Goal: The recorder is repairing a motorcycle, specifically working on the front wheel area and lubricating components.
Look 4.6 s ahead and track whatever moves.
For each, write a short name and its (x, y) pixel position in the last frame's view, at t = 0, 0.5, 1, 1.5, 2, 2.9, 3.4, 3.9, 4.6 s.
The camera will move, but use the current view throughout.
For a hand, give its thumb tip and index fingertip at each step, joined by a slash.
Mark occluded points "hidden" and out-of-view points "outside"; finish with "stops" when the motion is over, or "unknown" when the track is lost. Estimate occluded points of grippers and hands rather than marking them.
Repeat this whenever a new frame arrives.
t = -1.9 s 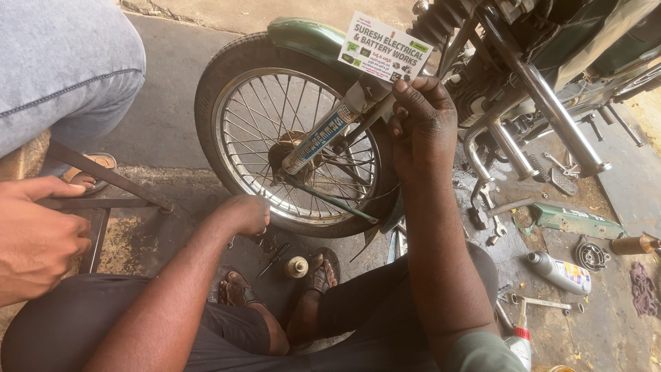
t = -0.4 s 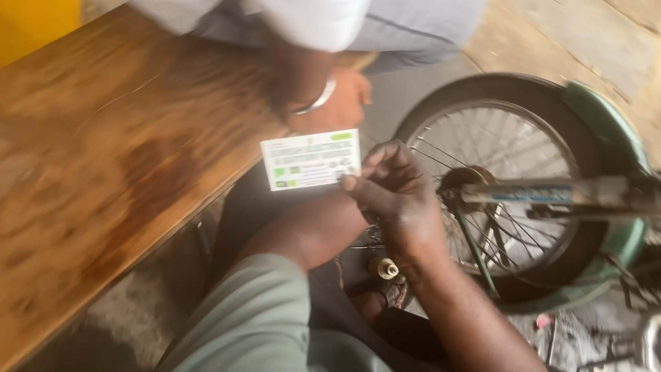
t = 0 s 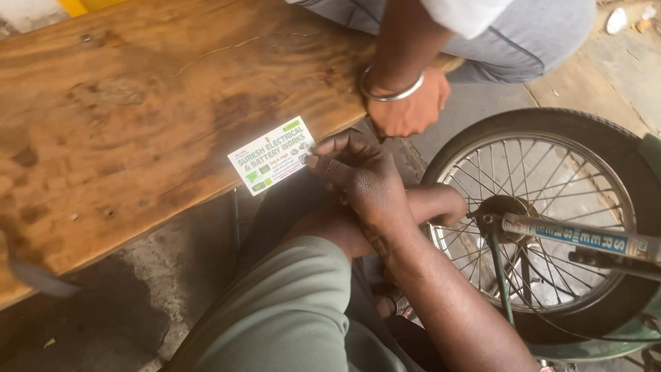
white printed business card: (274, 155) (187, 137) stops
left hand: (362, 200)/(365, 196) (394, 221)/(395, 214) (407, 215)/(411, 212) (432, 215)/(432, 211) (431, 214)/(431, 216) (433, 194)/(429, 202) (445, 192)/(443, 199) (448, 191)/(447, 200) (456, 189)/(457, 194)
right hand: (314, 159)/(322, 153) (337, 175)/(331, 151) (450, 313)/(454, 296) (463, 337)/(475, 309) (458, 339)/(466, 310) (465, 338)/(474, 309) (459, 326)/(467, 305) (458, 322)/(466, 299) (460, 319)/(472, 303)

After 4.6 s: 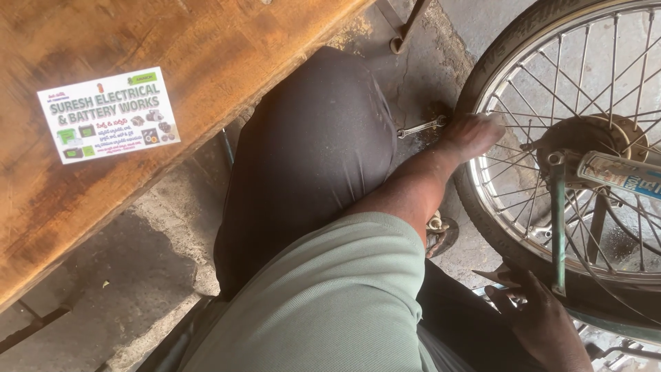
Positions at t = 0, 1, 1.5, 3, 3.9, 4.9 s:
left hand: (487, 127)/(488, 134) (504, 107)/(495, 128) (469, 120)/(479, 123) (427, 155)/(442, 143) (432, 156)/(442, 147) (431, 159)/(444, 151)
right hand: (491, 289)/(505, 270) (494, 290)/(507, 266) (491, 298)/(504, 267) (468, 297)/(480, 266) stops

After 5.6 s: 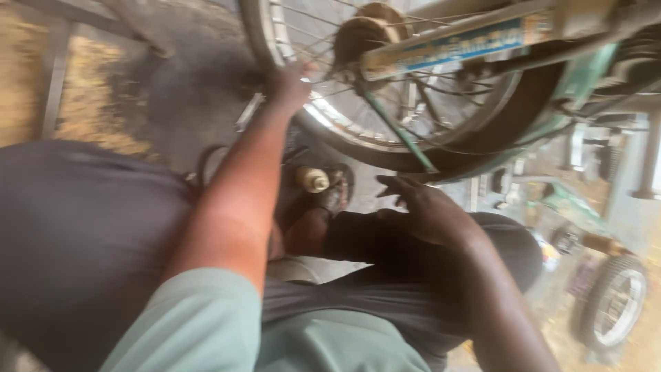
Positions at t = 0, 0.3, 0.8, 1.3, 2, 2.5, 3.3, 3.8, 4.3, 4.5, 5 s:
left hand: (303, 83)/(306, 70) (294, 79)/(304, 67) (303, 76)/(308, 61) (301, 83)/(310, 65) (297, 66)/(298, 58) (300, 12)/(306, 6) outside (316, 7)/(331, 5) (297, 5)/(297, 8) (295, 5)/outside outside/(314, 3)
right hand: (380, 216)/(380, 177) (379, 215)/(380, 177) (380, 217)/(381, 176) (380, 217)/(381, 176) (382, 209)/(385, 170) (416, 188)/(412, 153) (406, 187)/(407, 153) (402, 192)/(405, 159) (382, 196)/(384, 162) (382, 196)/(383, 161) (395, 193)/(397, 158)

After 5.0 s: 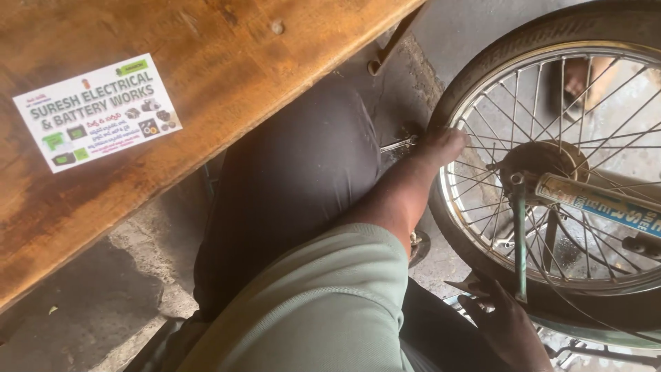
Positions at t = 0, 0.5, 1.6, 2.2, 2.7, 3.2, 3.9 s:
left hand: (464, 138)/(462, 143) (460, 141)/(464, 143) (464, 140)/(462, 146) (453, 148)/(459, 148) (458, 145)/(453, 151) (455, 142)/(446, 156) (447, 141)/(459, 139)

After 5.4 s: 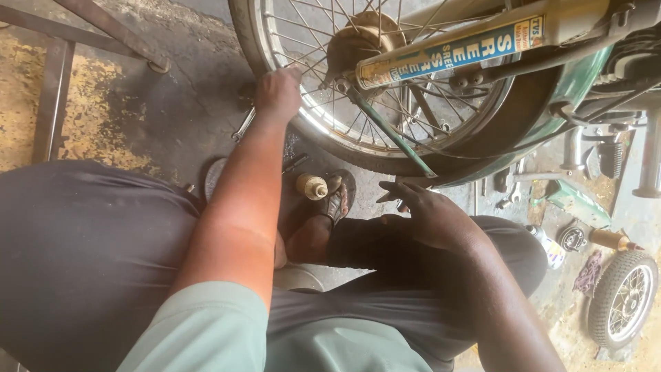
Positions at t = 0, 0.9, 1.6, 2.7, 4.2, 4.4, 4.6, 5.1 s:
small steel spanner: (245, 124) (245, 124) (245, 124) (245, 124) (245, 124) (245, 124) (278, 130) (349, 138)
left hand: (295, 76)/(299, 79) (294, 87)/(299, 85) (294, 91)/(293, 83) (290, 81)/(291, 74) (226, 107)/(227, 112) (246, 110)/(240, 105) (250, 114)/(245, 107) (319, 87)/(310, 87)
right hand: (384, 221)/(383, 184) (384, 222)/(384, 189) (380, 219)/(380, 182) (382, 213)/(378, 177) (382, 218)/(382, 167) (371, 218)/(374, 173) (353, 215)/(354, 168) (331, 119)/(320, 120)

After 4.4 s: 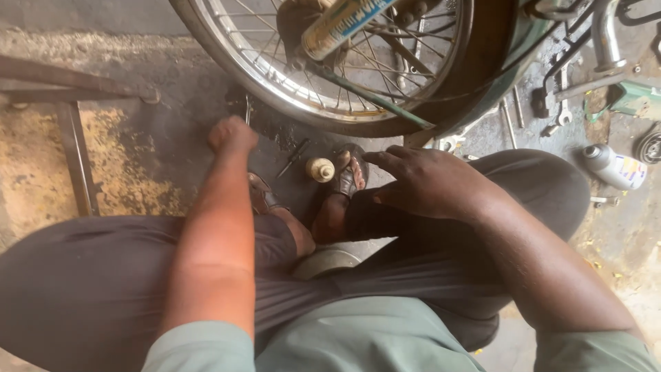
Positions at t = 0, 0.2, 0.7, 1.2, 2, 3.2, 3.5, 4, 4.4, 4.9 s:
small steel spanner: (248, 112) (262, 140) (300, 103) (308, 122) (301, 114) (309, 107) (311, 106) (310, 129) hidden hidden
left hand: (248, 133)/(241, 130) (248, 136)/(242, 131) (290, 88)/(283, 91) (289, 88)/(285, 90) (289, 80)/(287, 79) (320, 69)/(309, 63) (305, 90)/(297, 87) (300, 92)/(292, 91) (297, 91)/(291, 91) (310, 109)/(311, 106)
right hand: (377, 199)/(368, 153) (359, 202)/(346, 155) (313, 113)/(304, 118) (313, 107)/(304, 108) (310, 90)/(295, 94) (338, 82)/(327, 84) (324, 119)/(322, 105) (318, 106)/(305, 106) (321, 112)/(318, 115) (320, 128)/(312, 124)

